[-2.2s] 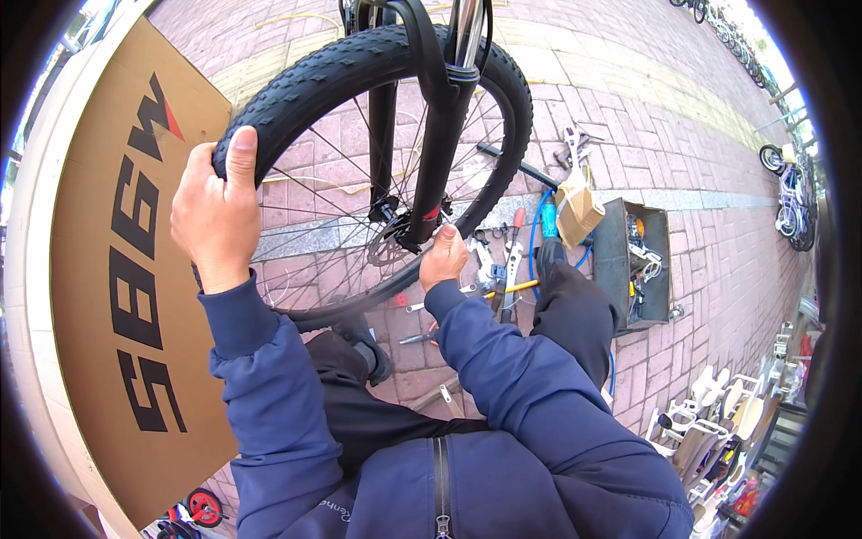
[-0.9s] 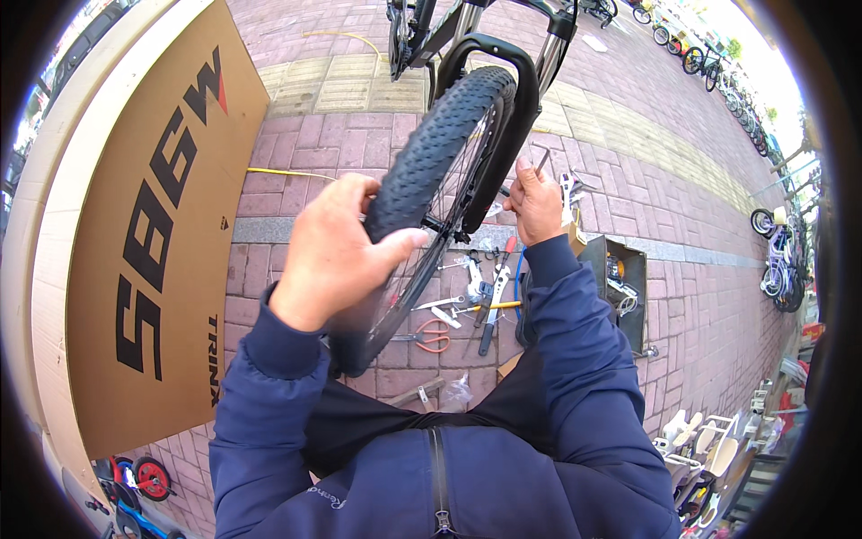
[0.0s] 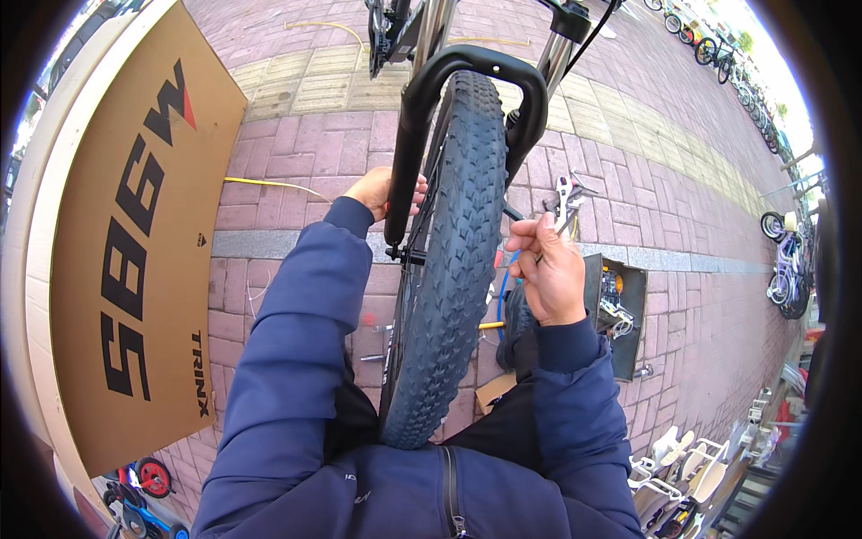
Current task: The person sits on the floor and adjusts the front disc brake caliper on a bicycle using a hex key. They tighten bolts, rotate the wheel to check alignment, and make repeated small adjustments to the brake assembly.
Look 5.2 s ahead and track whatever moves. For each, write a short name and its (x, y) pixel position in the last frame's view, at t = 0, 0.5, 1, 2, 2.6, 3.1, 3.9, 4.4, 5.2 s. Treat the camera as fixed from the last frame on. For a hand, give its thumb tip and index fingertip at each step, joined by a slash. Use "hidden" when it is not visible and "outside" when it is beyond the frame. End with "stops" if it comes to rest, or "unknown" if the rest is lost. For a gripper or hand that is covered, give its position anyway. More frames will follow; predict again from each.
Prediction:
bicycle front wheel with knobby tire and black fork: (444, 256) (456, 247) (456, 247) (456, 247) (456, 247) (456, 247) (456, 247) (456, 247) (434, 285)
L-shaped metal hex key: (541, 256) (525, 193) (524, 196) (523, 195) (522, 195) (522, 194) (524, 193) (521, 192) hidden
left hand: (415, 177)/(420, 177) (432, 193)/(437, 196) (437, 193)/(441, 197) (438, 192)/(442, 197) (439, 193)/(443, 198) (438, 193)/(442, 200) (439, 192)/(443, 200) (436, 190)/(440, 199) (468, 328)/(466, 214)
right hand: (550, 213)/(514, 228) (507, 198)/(491, 210) (507, 203)/(492, 211) (505, 201)/(491, 209) (503, 201)/(489, 210) (508, 202)/(492, 211) (511, 199)/(493, 208) (507, 197)/(492, 211) (664, 263)/(649, 252)

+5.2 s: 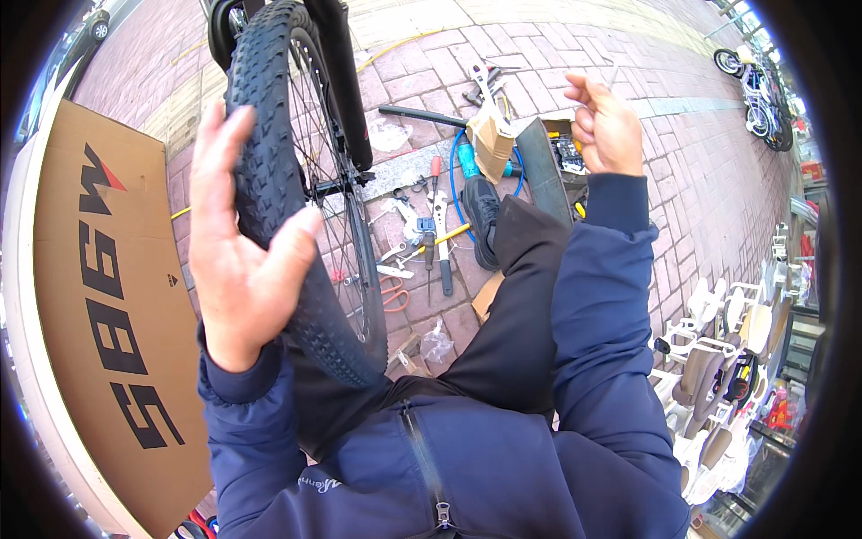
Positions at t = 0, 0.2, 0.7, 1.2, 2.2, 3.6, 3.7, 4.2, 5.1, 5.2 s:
bicycle front wheel with knobby tire and black fork: (307, 195) (302, 198) (324, 192) (326, 193) (292, 192) (276, 154) (276, 155) (331, 139) (338, 157) (338, 157)
blue and white booklet packet: hidden hidden hidden hidden (475, 150) (376, 156) (369, 156) (369, 156) hidden hidden
left hand: (312, 209)/(246, 105) (281, 215)/(214, 125) (244, 200)/(198, 127) (242, 203)/(195, 131) (291, 225)/(222, 128) (295, 298)/(196, 172) (303, 301)/(194, 168) (314, 278)/(239, 170) (272, 128)/(278, 124) (284, 130)/(290, 127)
right hand: (590, 84)/(567, 81) (591, 194)/(583, 202) (530, 326)/(543, 331) (517, 333)/(519, 314) (483, 134)/(493, 133) (409, 211)/(415, 214) (409, 199)/(412, 204) (402, 187)/(411, 189) (418, 72)/(400, 82) (414, 72)/(395, 84)

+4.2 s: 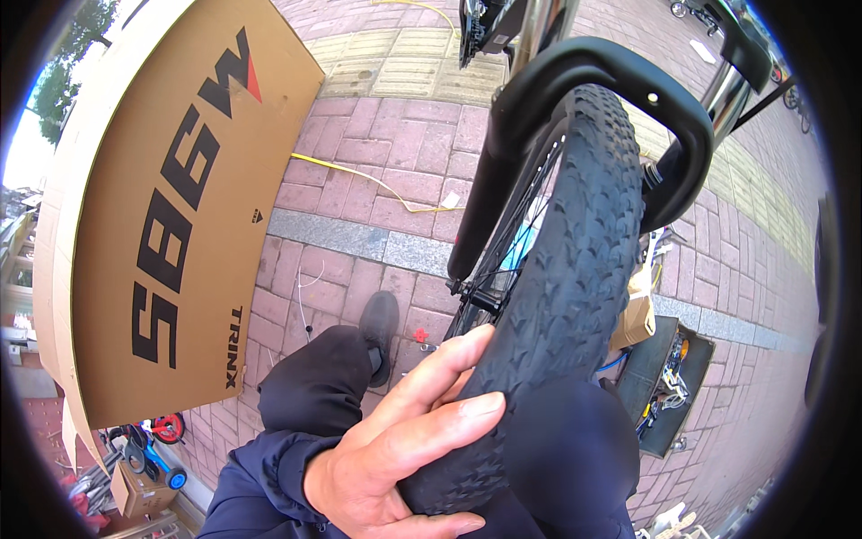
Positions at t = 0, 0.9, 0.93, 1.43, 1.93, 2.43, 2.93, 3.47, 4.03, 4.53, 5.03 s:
bicycle front wheel with knobby tire and black fork: (539, 290) (533, 315) stops
L-shaped metal hex key: hidden (626, 331) (624, 340) (638, 326) (638, 324) (638, 322) hidden hidden hidden hidden (575, 230)
left hand: (463, 498)/(477, 399) (470, 192)/(476, 187) (479, 200)/(485, 197) (517, 253)/(520, 249) (520, 251)/(520, 247) (524, 251)/(522, 247) (522, 253)/(520, 249) (525, 254)/(520, 250) (526, 255)/(520, 251) (532, 254)/(531, 251) (545, 258)/(543, 247)
right hand: (524, 283)/(529, 288) (653, 278)/(629, 267) (652, 282)/(627, 271) (671, 276)/(643, 266) unknown

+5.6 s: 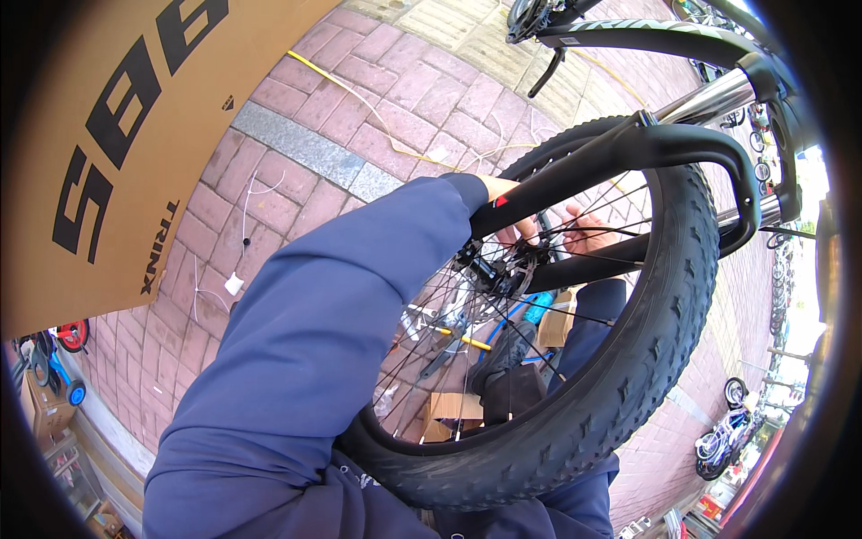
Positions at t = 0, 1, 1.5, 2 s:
left hand: (535, 246)/(530, 229) (514, 237)/(511, 234) stops
right hand: (578, 212)/(569, 204) (547, 196)/(539, 192) (549, 202)/(540, 203) (559, 198)/(550, 202)

